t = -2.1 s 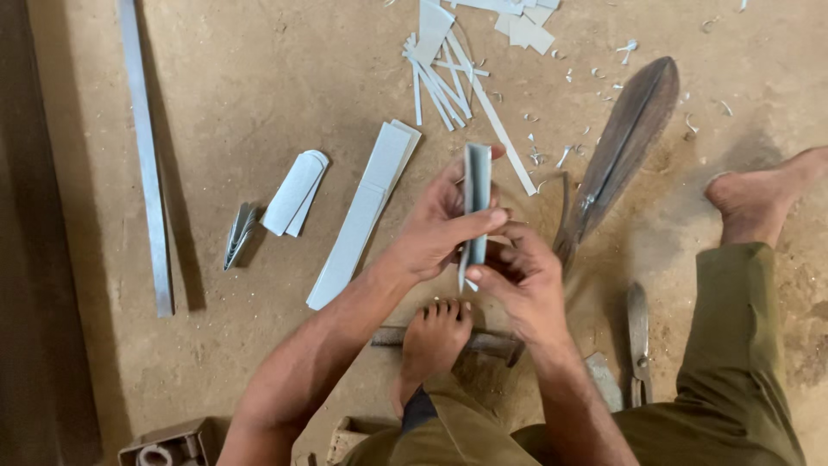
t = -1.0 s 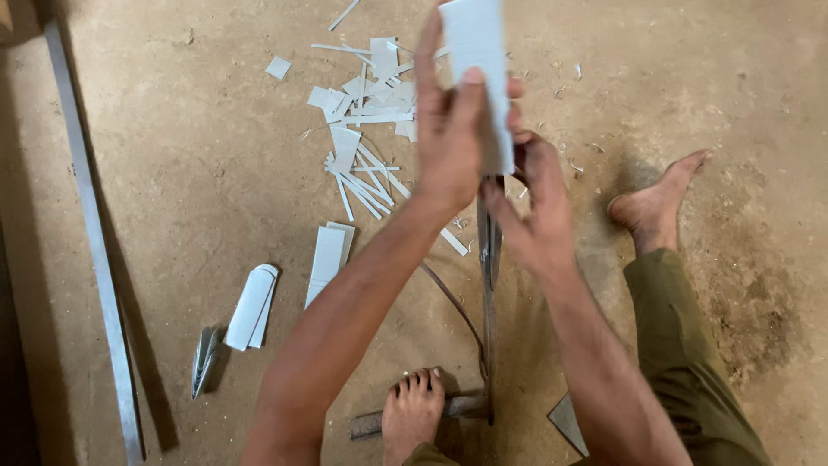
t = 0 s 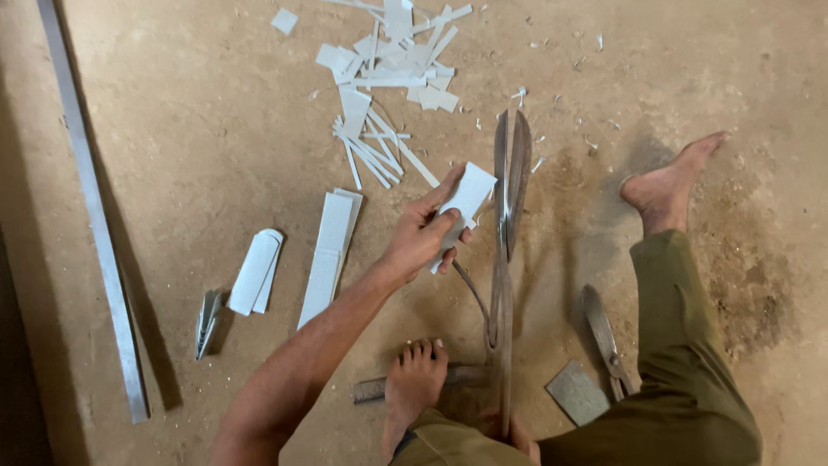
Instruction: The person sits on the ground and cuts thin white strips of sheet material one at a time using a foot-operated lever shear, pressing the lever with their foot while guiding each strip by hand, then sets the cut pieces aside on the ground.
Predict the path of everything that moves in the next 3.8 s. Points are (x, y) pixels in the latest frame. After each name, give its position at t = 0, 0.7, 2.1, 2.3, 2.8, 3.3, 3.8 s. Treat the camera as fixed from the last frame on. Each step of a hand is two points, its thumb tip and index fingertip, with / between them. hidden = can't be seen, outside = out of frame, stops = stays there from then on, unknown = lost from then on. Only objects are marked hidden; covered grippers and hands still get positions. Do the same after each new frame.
stack of short metal strips: (461, 214) (481, 228) (468, 223) (466, 226) (466, 210) (451, 218) (453, 210)
left hand: (454, 215)/(463, 168) (477, 230)/(491, 184) (465, 224)/(485, 188) (465, 226)/(486, 190) (470, 235)/(466, 172) (459, 206)/(458, 209) (462, 196)/(459, 199)
right hand: (632, 184)/(655, 183) (701, 135)/(708, 150) (662, 129)/(708, 138) (672, 133)/(704, 144) (682, 127)/(707, 137) (690, 124)/(708, 135) (689, 121)/(711, 135)

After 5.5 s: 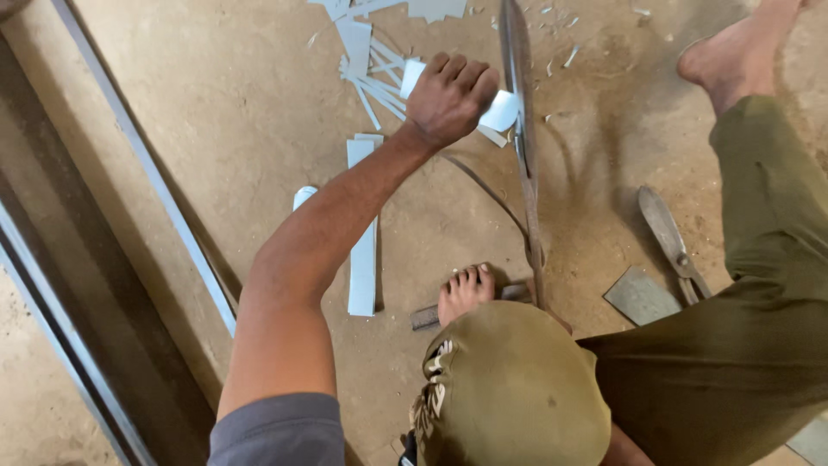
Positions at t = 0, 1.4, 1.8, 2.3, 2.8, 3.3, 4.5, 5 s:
stack of short metal strips: (459, 95) (449, 155) (425, 262) (304, 246) (303, 222) (300, 241) stops
stack of short metal strips: (361, 153) (361, 153) (361, 153) (361, 153) (361, 153) (357, 172) (440, 272) (451, 281)
large iron lever shears: hidden (506, 171) (522, 152) stops
left hand: (485, 85)/(479, 84) (446, 172)/(433, 165) (453, 289)/(438, 282) (346, 232)/(322, 236) (326, 227)/(296, 209) (379, 229)/(350, 221) (473, 273)/(470, 238) (483, 293)/(483, 229)

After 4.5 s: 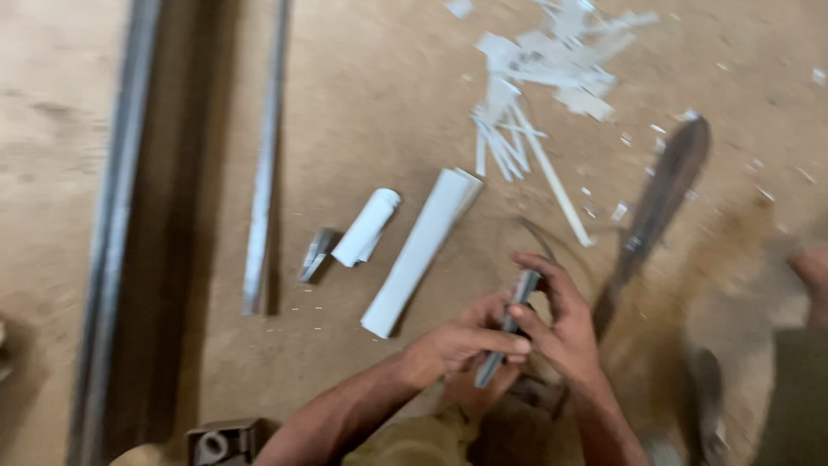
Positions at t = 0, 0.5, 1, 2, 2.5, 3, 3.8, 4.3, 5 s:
stack of short metal strips: (507, 329) (530, 344) (533, 344) (795, 60) (633, 206) (590, 235) (602, 241) (591, 240) (588, 236)
large iron lever shears: (630, 250) (630, 250) (630, 250) (630, 250) (630, 250) (621, 262) (630, 270) (618, 266) (616, 259)
left hand: (521, 346)/(531, 311) (531, 371)/(551, 308) (542, 369)/(556, 304) (761, 82)/outside (614, 205)/(608, 146) (585, 238)/(599, 192) (600, 246)/(621, 201) (593, 242)/(615, 202) (589, 238)/(610, 206)
right hand: (518, 309)/(528, 265) (527, 332)/(536, 278) (537, 330)/(545, 275) (693, 169)/(702, 134) (589, 297)/(672, 251) outside outside outside outside

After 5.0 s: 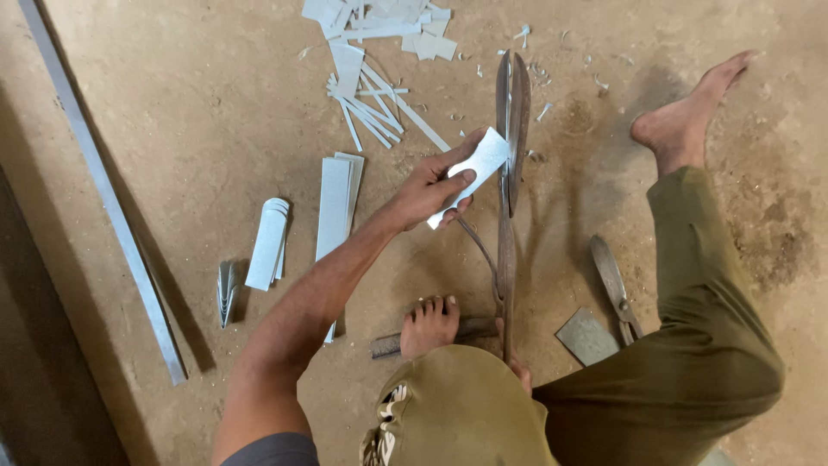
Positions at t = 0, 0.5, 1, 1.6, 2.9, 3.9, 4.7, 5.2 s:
stack of short metal strips: (468, 177) (458, 169) (453, 162) (451, 156) (445, 130) (448, 126) (250, 247) (257, 254)
large iron lever shears: (508, 179) (507, 180) (505, 166) (504, 169) (498, 174) (486, 182) (493, 189) (493, 189)
left hand: (472, 176)/(481, 138) (468, 170)/(487, 125) (462, 140)/(457, 150) (460, 142)/(457, 140) (463, 115)/(461, 112) (467, 116)/(463, 111) (283, 249)/(245, 226) (340, 243)/(297, 217)
right hand: (721, 49)/(745, 61) (511, 329)/(501, 317) (713, 82)/(708, 77) (521, 297)/(519, 282) (482, 353)/(478, 335) (478, 318)/(518, 289) (446, 301)/(471, 273) (423, 301)/(429, 269)

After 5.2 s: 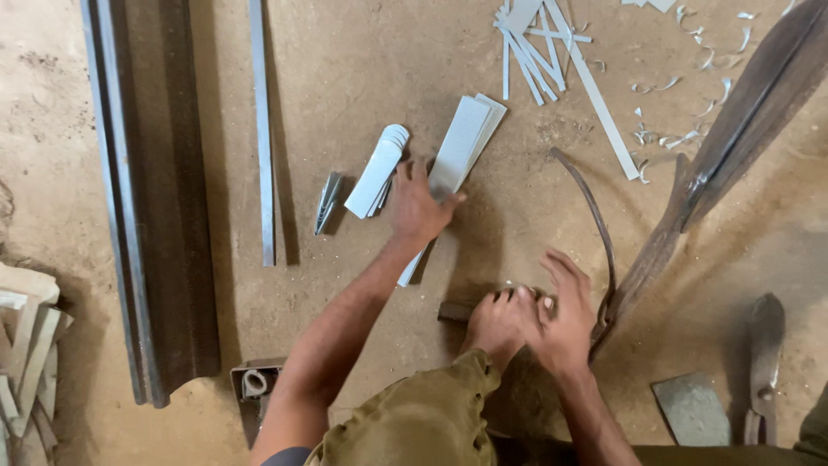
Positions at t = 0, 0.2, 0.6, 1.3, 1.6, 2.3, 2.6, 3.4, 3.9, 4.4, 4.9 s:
stack of long metal strips: (448, 177) (448, 179) (450, 179) (432, 167) (438, 178) (466, 175) (486, 173) (502, 175) (496, 180) (486, 185) (387, 204)
left hand: (454, 196)/(421, 154) (454, 192)/(431, 166) (450, 195)/(431, 175) (463, 185)/(429, 160) (455, 189)/(431, 174) (520, 194)/(507, 103) (531, 211)/(515, 107) (534, 207)/(521, 110) (531, 208)/(521, 109) (519, 208)/(518, 115) (416, 205)/(402, 150)
right hand: (524, 289)/(544, 258) (512, 266)/(525, 233) (504, 267)/(513, 238) (499, 244)/(504, 224) (511, 262)/(515, 244) (473, 296)/(496, 232) (493, 307)/(512, 234) (500, 306)/(520, 236) (500, 308)/(519, 237) (500, 316)/(516, 240) (450, 247)/(452, 233)

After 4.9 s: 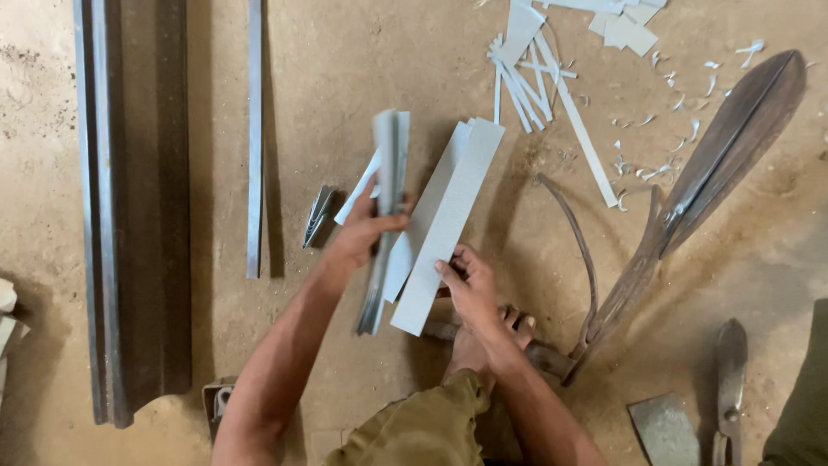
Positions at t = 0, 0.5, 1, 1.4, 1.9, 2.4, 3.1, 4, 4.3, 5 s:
stack of long metal strips: (387, 220) outside outside outside (524, 206) (545, 255) (536, 234) (535, 235) (538, 232) (547, 223)
single long metal strip: (449, 227) (502, 175) stops
large iron lever shears: (669, 220) (669, 220) (669, 220) (669, 220) (647, 214) (666, 229) (668, 225) (663, 223) stops
left hand: (406, 221)/(394, 167) (668, 32)/outside outside unknown
right hand: (437, 263)/(439, 250) (567, 185)/(564, 150) (721, 72)/(804, 28) (737, 53)/(818, 23) (543, 366)/(584, 362) outside outside outside outside outside

